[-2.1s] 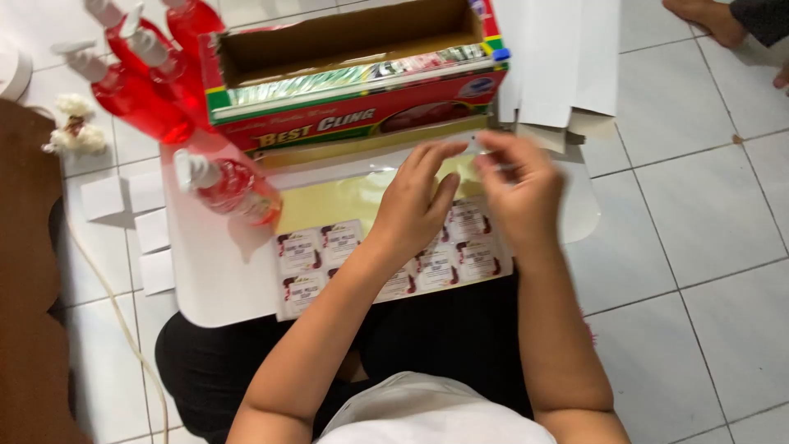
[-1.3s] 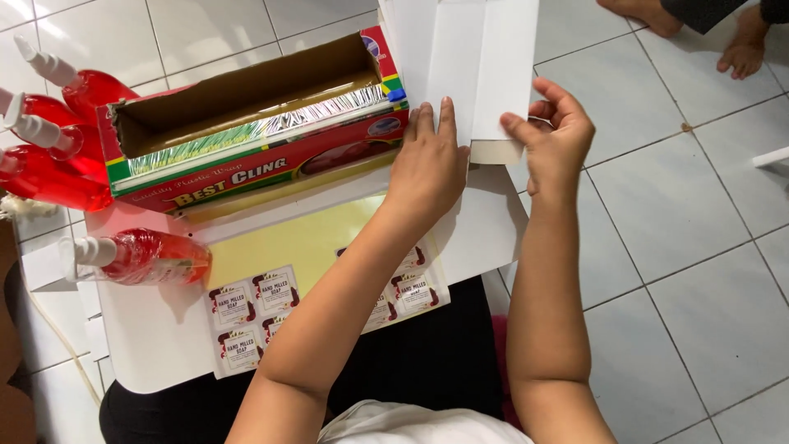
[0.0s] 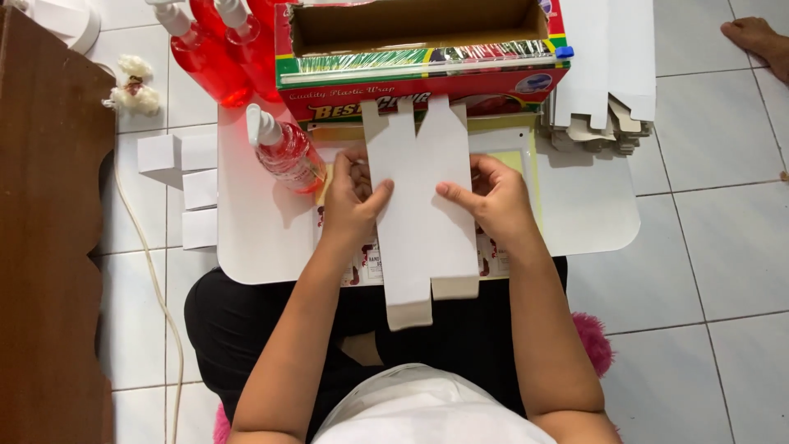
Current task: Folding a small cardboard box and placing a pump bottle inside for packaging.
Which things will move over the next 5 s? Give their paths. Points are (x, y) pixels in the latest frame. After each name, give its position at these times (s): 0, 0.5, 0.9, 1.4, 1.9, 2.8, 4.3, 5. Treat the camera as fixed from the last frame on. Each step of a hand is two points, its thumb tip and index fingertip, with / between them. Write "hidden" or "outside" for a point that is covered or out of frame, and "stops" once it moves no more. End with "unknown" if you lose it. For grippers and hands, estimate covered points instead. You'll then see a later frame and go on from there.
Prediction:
small white cardboard box: (423, 203) (433, 220) (440, 231) (436, 224) (419, 229) stops
left hand: (388, 181)/(368, 155) (399, 193)/(390, 153) (408, 205)/(420, 165) (425, 198)/(424, 164) (395, 170)/(401, 152) (401, 209)/(407, 177) (414, 213)/(415, 186) (418, 223)/(417, 195)
right hand: (433, 184)/(448, 167) (448, 175)/(458, 151) (451, 183)/(463, 162) (455, 162)/(461, 146) (413, 199)/(411, 170) (422, 201)/(418, 171) (420, 218)/(422, 199) (427, 236)/(420, 198)

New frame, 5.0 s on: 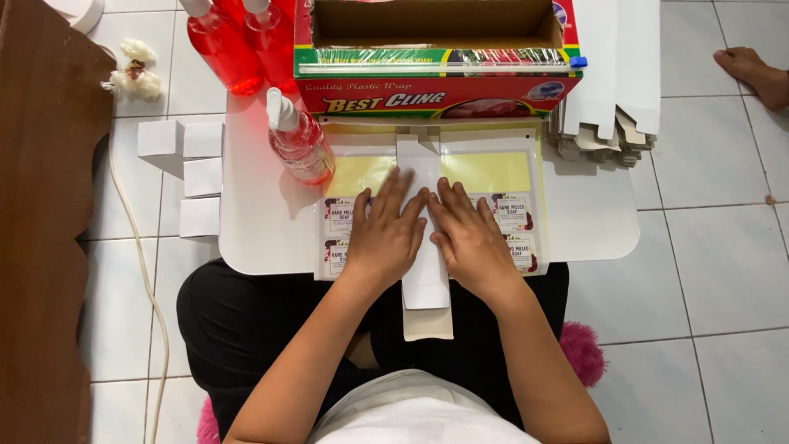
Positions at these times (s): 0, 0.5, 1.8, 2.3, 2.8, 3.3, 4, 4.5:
small white cardboard box: (424, 228) (422, 228) (422, 229) (421, 226) (423, 231) (428, 232) (437, 211) (422, 204)
left hand: (424, 221)/(425, 193) (429, 229)/(424, 194) (452, 253)/(423, 195) (446, 236)/(421, 190) (417, 221)/(419, 196) (414, 268)/(436, 258) (422, 289)/(448, 282) (407, 293)/(409, 267)
right hand: (432, 235)/(427, 197) (431, 247)/(426, 211) (429, 280)/(425, 214) (427, 290)/(424, 210) (433, 232)/(450, 188) (467, 224)/(443, 218) (487, 315)/(469, 263) (456, 271)/(446, 263)

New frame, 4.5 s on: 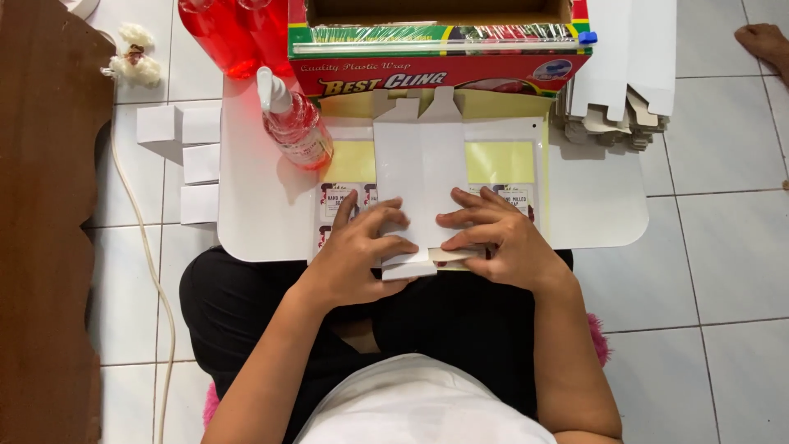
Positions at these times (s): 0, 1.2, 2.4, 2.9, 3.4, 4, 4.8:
left hand: (408, 282)/(410, 256) (413, 228)/(416, 224) (404, 240)/(413, 223) (397, 232)/(411, 224) (428, 238)/(414, 221) (390, 228)/(377, 177) (398, 221)/(397, 217)
right hand: (457, 260)/(447, 251) (437, 239)/(439, 232) (442, 248)/(446, 227) (448, 239)/(445, 221) (443, 240)/(446, 225) (423, 236)/(429, 201) (404, 220)/(407, 218)

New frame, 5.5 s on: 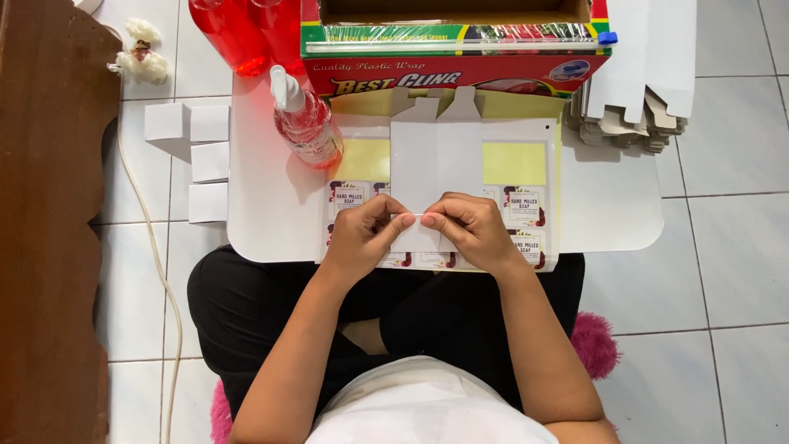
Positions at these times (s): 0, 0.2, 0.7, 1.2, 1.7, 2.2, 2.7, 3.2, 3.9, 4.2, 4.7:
small white cardboard box: (436, 181) (437, 180) (437, 180) (436, 180) (436, 180) (438, 187) (439, 196) (441, 228) (443, 235) (447, 240) (446, 241)
left hand: (412, 218)/(408, 220) (411, 225)/(410, 216) (413, 217)/(408, 219) (412, 216)/(408, 217) (406, 217)/(396, 184) (407, 227)/(420, 213) (416, 248)/(424, 228) (419, 212)/(408, 200) (406, 161)/(424, 151) (408, 182)/(427, 178) (440, 208)/(430, 184)
right hand: (422, 212)/(422, 226) (424, 209)/(423, 222) (413, 233)/(423, 230) (419, 220)/(423, 224) (423, 215)/(421, 198) (437, 279)/(442, 287) (437, 229)/(443, 202) (459, 168)/(483, 151) (476, 168)/(474, 161) (475, 174)/(469, 170) (468, 197)/(465, 187)

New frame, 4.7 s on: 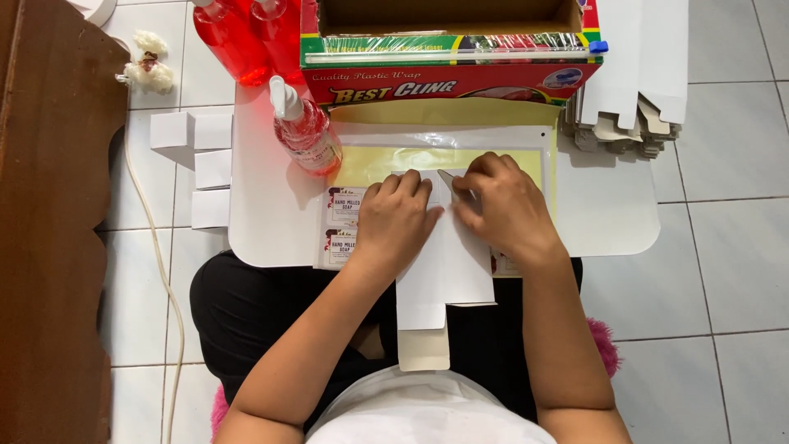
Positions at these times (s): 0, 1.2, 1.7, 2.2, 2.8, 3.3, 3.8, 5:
small white cardboard box: (443, 244) (446, 245) (445, 246) (446, 244) (447, 245) (449, 252) (446, 248) (445, 197)
left hand: (436, 211)/(426, 188) (423, 205)/(433, 170) (423, 206)/(432, 170) (421, 208)/(433, 170) (422, 205)/(429, 165) (417, 164)/(412, 130) (441, 208)/(422, 164) (429, 205)/(373, 144)
right hand: (464, 201)/(460, 190) (444, 195)/(446, 170) (445, 197)/(439, 170) (444, 198)/(438, 167) (445, 197)/(440, 165) (463, 166)/(465, 142) (454, 164)/(452, 158) (505, 159)/(539, 137)

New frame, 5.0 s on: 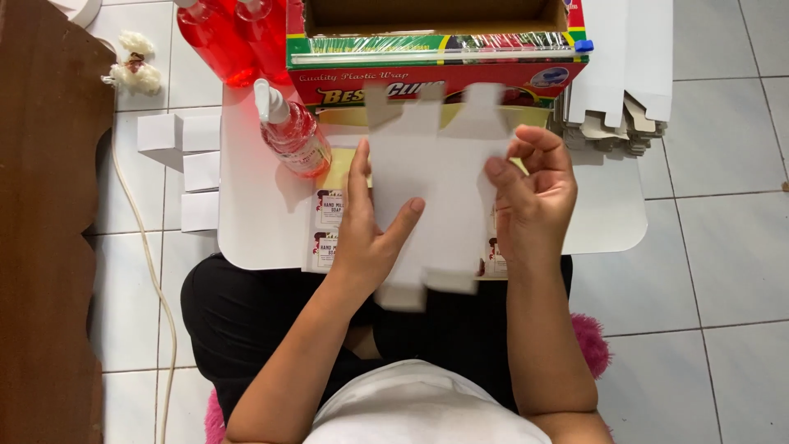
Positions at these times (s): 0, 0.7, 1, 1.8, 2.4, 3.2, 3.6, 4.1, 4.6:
small white cardboard box: (434, 197) (467, 146) (459, 144) (451, 173) (449, 185) (448, 187) (442, 198) (449, 213) (454, 212)
left hand: (418, 205)/(361, 145) (430, 134)/(414, 102) (485, 239)/(359, 90) (485, 257)/(453, 100) (431, 297)/(435, 114) (422, 219)/(457, 155) (453, 224)/(445, 133) (456, 254)/(460, 153) (446, 224)/(427, 176)
right hand: (492, 158)/(525, 136) (517, 153)/(505, 134) (485, 224)/(491, 206) (487, 198)/(511, 175) (498, 166)/(500, 177) (457, 182)/(464, 155) (452, 199)/(449, 168) (483, 227)/(473, 209) (508, 211)/(493, 202)

